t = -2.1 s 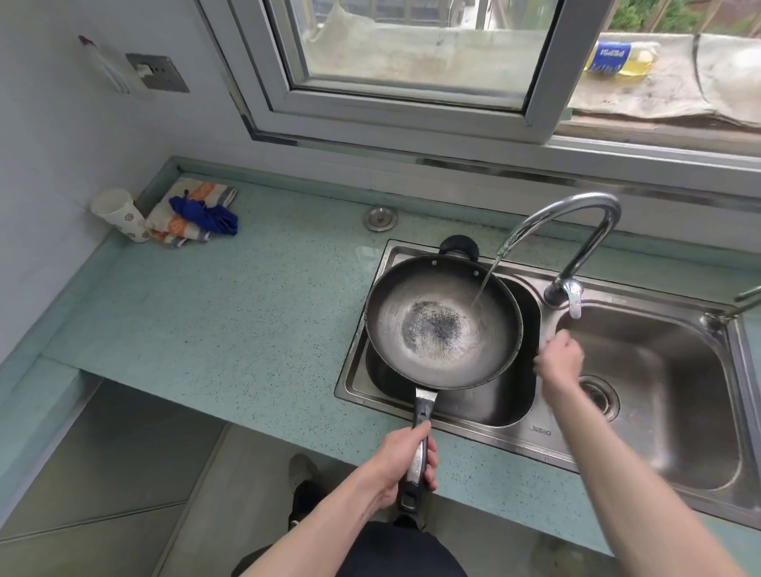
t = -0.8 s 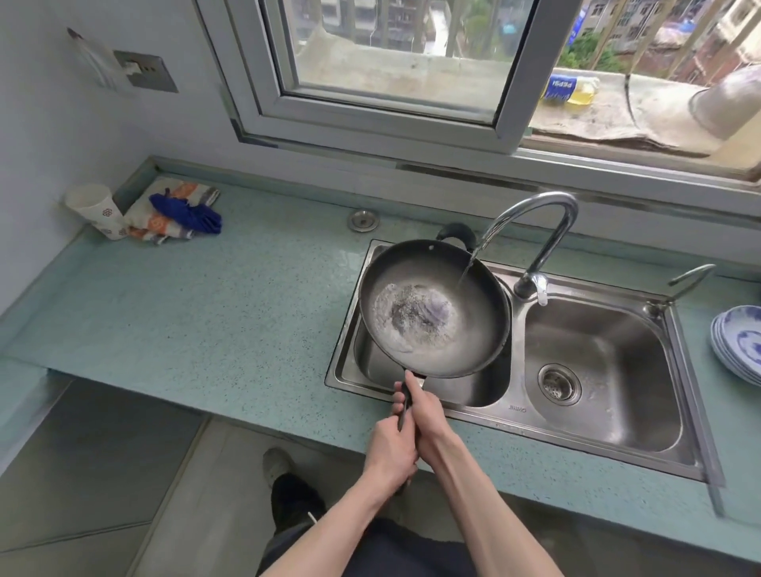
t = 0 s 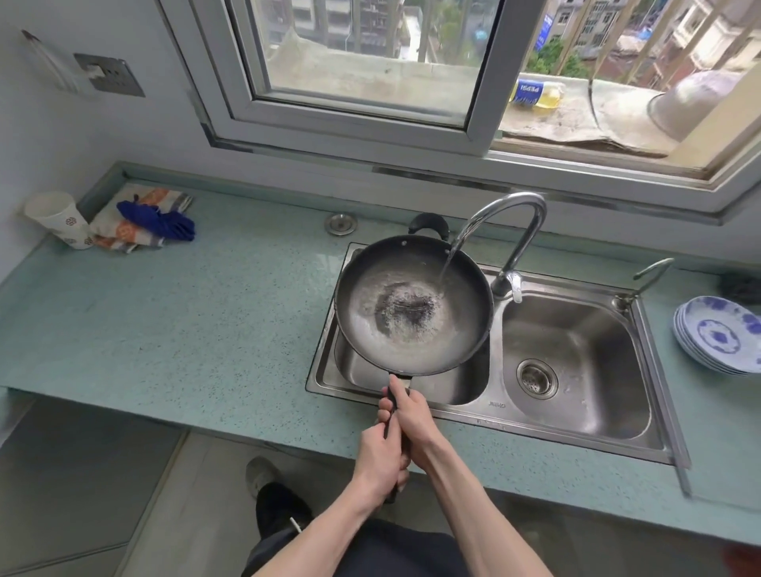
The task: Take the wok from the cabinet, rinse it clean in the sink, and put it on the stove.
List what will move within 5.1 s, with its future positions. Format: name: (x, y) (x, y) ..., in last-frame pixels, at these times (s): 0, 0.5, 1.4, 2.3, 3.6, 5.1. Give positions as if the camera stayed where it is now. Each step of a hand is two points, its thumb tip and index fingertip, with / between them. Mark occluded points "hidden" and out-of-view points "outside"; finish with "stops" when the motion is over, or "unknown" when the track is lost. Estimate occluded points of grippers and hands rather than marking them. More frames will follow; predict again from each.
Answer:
left hand: (395, 413)/(400, 446) (397, 406)/(408, 441) (393, 400)/(402, 436) (388, 394)/(396, 425) (399, 394)/(409, 426) (402, 400)/(408, 437)
right hand: (389, 378)/(385, 394) (389, 378)/(387, 390) (386, 374)/(383, 386) (384, 365)/(378, 378) (395, 374)/(394, 383) (396, 369)/(389, 381)

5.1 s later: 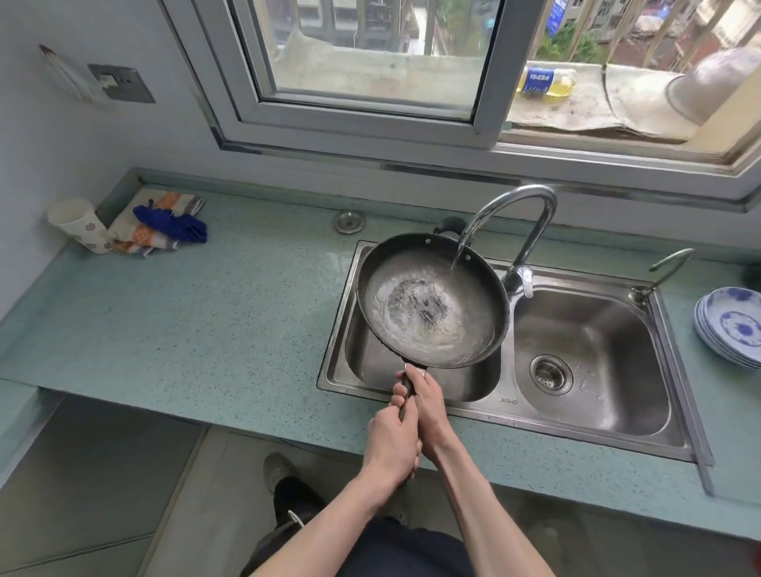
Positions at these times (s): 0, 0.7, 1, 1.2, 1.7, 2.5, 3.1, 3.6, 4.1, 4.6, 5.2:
black wok with long handle: (433, 301) (431, 308) (414, 306) (420, 314) (433, 309) (419, 306) (423, 286) (418, 296) (433, 315) (432, 309) (439, 306)
left hand: (411, 397)/(417, 434) (413, 415)/(420, 447) (407, 404)/(419, 440) (410, 402)/(419, 437) (414, 412)/(416, 442) (398, 410)/(389, 417) (399, 394)/(387, 399) (396, 398)/(386, 404) (410, 416)/(415, 436) (424, 397)/(428, 428) (427, 386)/(429, 422)
right hand: (405, 367)/(399, 379) (408, 383)/(406, 396) (401, 372)/(392, 387) (402, 374)/(396, 388) (407, 378)/(408, 393) (371, 377)/(390, 387) (376, 359)/(397, 376) (371, 365)/(393, 374) (394, 384)/(398, 404) (411, 372)/(411, 383) (415, 363)/(412, 380)

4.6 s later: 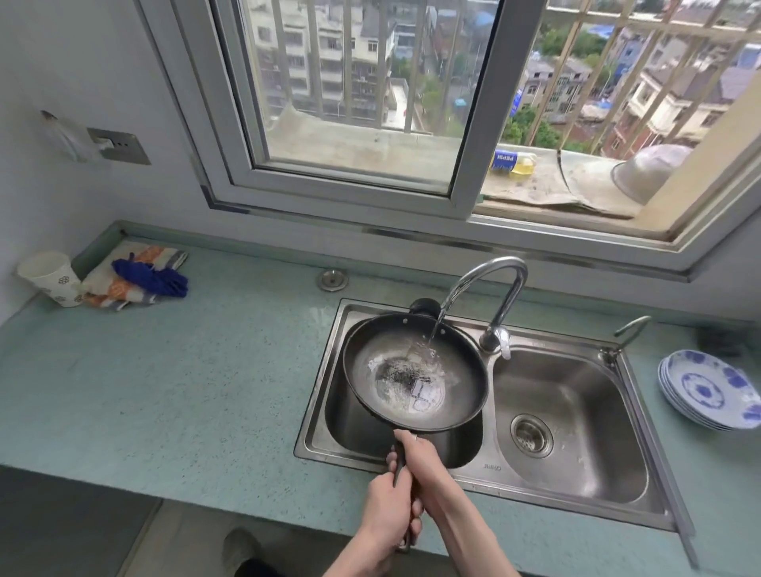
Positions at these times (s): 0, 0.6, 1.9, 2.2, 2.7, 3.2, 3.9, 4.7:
black wok with long handle: (415, 372) (421, 369) (418, 361) (420, 361) (419, 363) (417, 356) (417, 368) (414, 370)

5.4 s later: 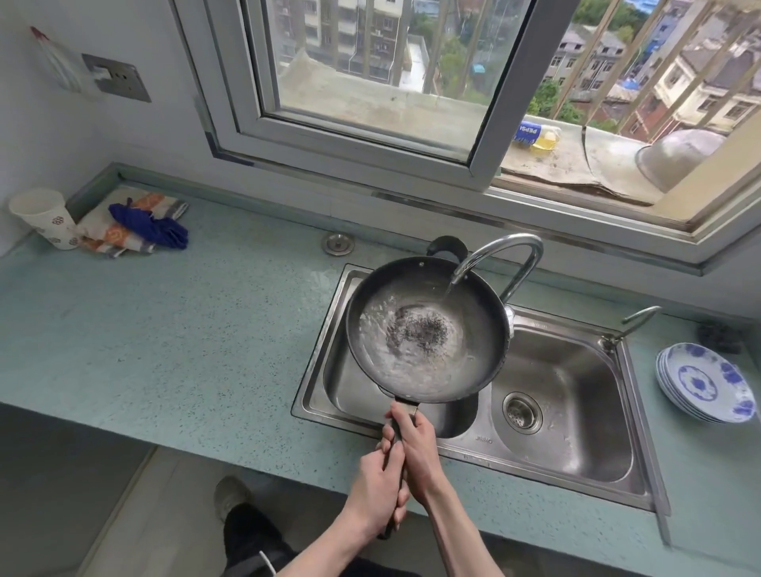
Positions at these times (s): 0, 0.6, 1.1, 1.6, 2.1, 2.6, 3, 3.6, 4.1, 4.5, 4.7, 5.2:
black wok with long handle: (427, 330) (423, 346) (419, 338) (417, 345) (422, 342) (408, 346) (424, 342) (403, 330) (392, 317) (396, 308) (396, 311) (382, 305)
left hand: (399, 442)/(400, 485) (409, 443)/(409, 475) (405, 448)/(409, 488) (406, 446)/(406, 477) (398, 451)/(397, 485) (401, 440)/(405, 473) (399, 450)/(400, 481) (384, 439)/(381, 451) (369, 430)/(361, 432) (373, 438)/(370, 450) (371, 440)/(368, 451) (362, 426)/(354, 432)
right hand: (391, 405)/(389, 420) (394, 411)/(393, 425) (389, 412)/(388, 426) (390, 410)/(389, 426) (385, 412)/(383, 427) (382, 404)/(380, 420) (388, 411)/(388, 430) (355, 406)/(366, 415) (345, 399)/(365, 402) (340, 394)/(354, 394) (335, 384)/(348, 395) (327, 381)/(335, 390)

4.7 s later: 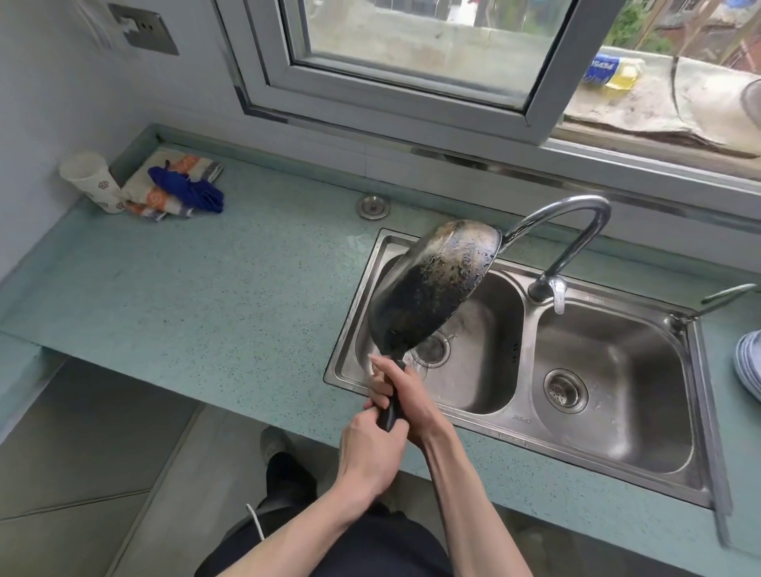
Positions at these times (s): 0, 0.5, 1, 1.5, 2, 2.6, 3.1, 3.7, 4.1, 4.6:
black wok with long handle: (432, 284) (416, 277) (397, 278) (439, 276) (459, 285) (444, 295) (458, 300) (473, 304) (454, 304) (450, 288)
left hand: (401, 417)/(398, 428) (391, 403)/(384, 408) (372, 401)/(364, 404) (405, 389)/(397, 389) (444, 400)/(439, 415) (417, 395)/(426, 438) (438, 398)/(447, 440) (459, 409)/(468, 455) (432, 405)/(437, 449) (429, 390)/(440, 430)
right hand: (365, 358)/(378, 370) (357, 355)/(365, 365) (343, 342)/(345, 362) (384, 336)/(386, 350) (430, 343)/(420, 361) (415, 364)/(409, 383) (432, 374)/(428, 392) (448, 382)/(449, 399) (424, 379)/(430, 393) (422, 359)/(425, 378)

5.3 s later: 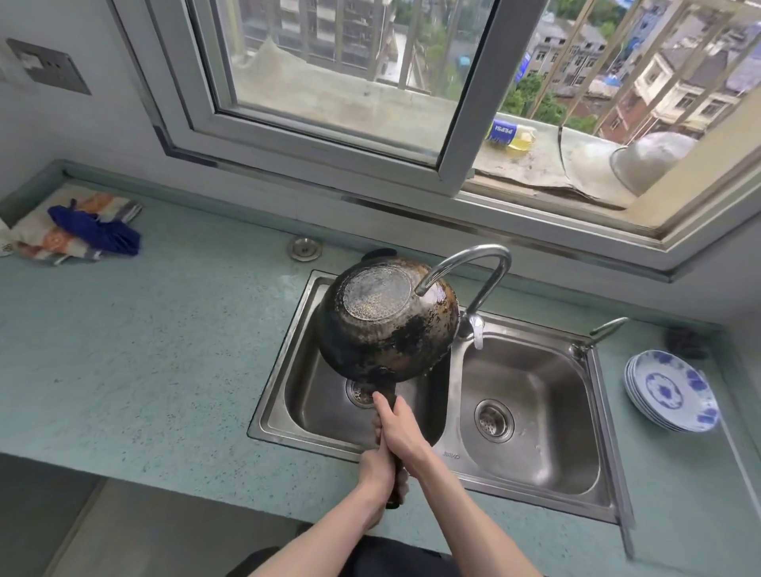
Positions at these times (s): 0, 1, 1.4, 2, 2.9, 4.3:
black wok with long handle: (386, 320) (375, 327) (384, 324) (393, 319) (394, 332) (407, 326)
left hand: (387, 434)/(406, 469) (365, 472)/(380, 489) (377, 434)/(394, 474) (396, 430)/(412, 466) (377, 439)/(378, 479) (374, 428)/(381, 469)
right hand: (375, 395)/(379, 410) (351, 404)/(356, 415) (367, 398)/(369, 412) (388, 393)/(390, 407) (370, 408)/(370, 421) (372, 399)/(374, 411)

